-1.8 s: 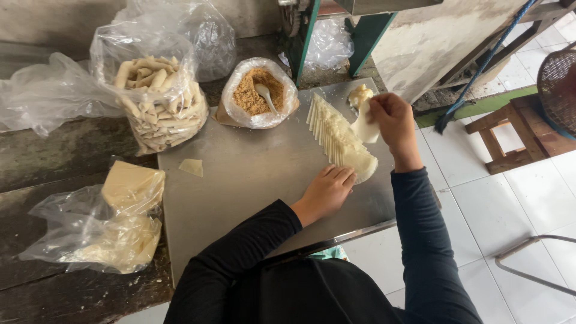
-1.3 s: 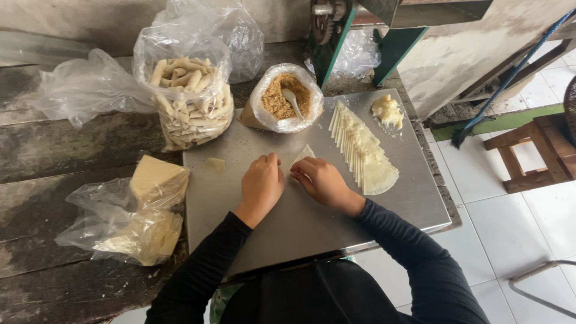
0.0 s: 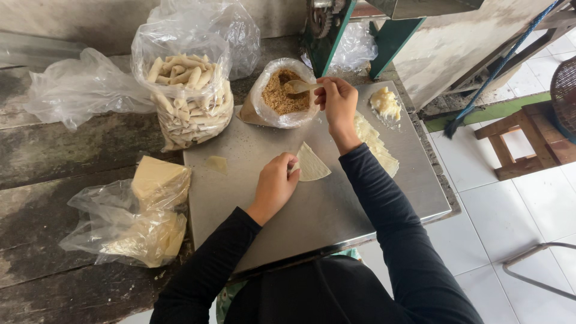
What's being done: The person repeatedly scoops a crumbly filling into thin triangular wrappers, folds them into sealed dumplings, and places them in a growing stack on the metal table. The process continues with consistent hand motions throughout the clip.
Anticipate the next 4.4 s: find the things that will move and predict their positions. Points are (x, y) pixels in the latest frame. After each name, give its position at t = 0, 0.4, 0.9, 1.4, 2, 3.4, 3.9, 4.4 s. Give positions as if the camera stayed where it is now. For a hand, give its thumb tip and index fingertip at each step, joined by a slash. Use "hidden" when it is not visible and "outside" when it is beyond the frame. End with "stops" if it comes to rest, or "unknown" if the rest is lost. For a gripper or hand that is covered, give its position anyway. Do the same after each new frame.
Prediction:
small plastic spoon: (304, 86) (321, 127) (317, 168) (333, 153) (291, 96) stops
left hand: (299, 170)/(294, 160) (296, 171)/(292, 161) (295, 171)/(292, 162) (298, 170)/(292, 162) (301, 170)/(299, 163) (304, 178)/(302, 173) (305, 167)/(300, 167) (301, 164)/(297, 162)
right hand: (328, 81)/(318, 81) (350, 123)/(338, 124) (341, 176)/(332, 170) (355, 169)/(347, 161) (320, 147)/(323, 131) (311, 177)/(309, 167) (309, 165)/(311, 163) (309, 164)/(311, 160)

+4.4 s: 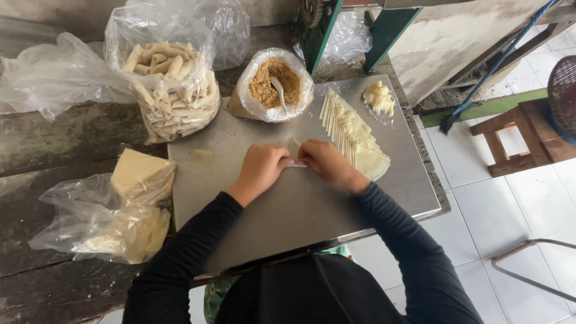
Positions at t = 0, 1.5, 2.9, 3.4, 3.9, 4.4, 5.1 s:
thin triangular wrapper: (294, 156) (295, 150) (300, 130) hidden hidden hidden hidden
thin triangular wrapper: (372, 162) (372, 162) (372, 162) (372, 162) (372, 162) (377, 164) (382, 142)
left hand: (292, 161)/(287, 159) (294, 150)/(289, 152) (297, 135)/(287, 132) (215, 62)/(206, 50) (360, 179)/(360, 179) (358, 181)/(359, 181) (366, 189)/(368, 172)
right hand: (300, 161)/(302, 157) (303, 151)/(304, 147) (334, 144)/(335, 142) (392, 161)/(398, 158) (366, 190)/(369, 173) (375, 171)/(374, 166) (388, 130)/(386, 130)

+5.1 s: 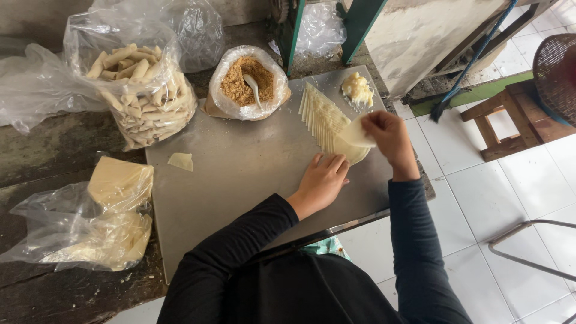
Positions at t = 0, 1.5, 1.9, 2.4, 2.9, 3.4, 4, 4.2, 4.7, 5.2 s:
small plastic spoon: (253, 87) (247, 81) (253, 71) (266, 73) (283, 129) (282, 161) (288, 143) (278, 159) (292, 153) (245, 82)
thin triangular wrapper: (356, 133) (267, 160) stops
left hand: (346, 181)/(347, 165) (260, 163)/(252, 163) (256, 165)/(249, 157) (257, 166)/(251, 156) (251, 165)/(248, 156) (256, 166)/(252, 158) (256, 165)/(251, 158) (256, 165)/(250, 158) (259, 165)/(252, 158) (259, 167)/(256, 159)
right hand: (364, 121)/(363, 121) (248, 96)/(245, 84) (260, 77)/(257, 72) (288, 66)/(279, 66) (311, 118)/(300, 119) (305, 162)/(296, 160) (309, 152)/(302, 150) (292, 159)/(282, 156) (313, 157)/(306, 154) (263, 109)/(265, 87)

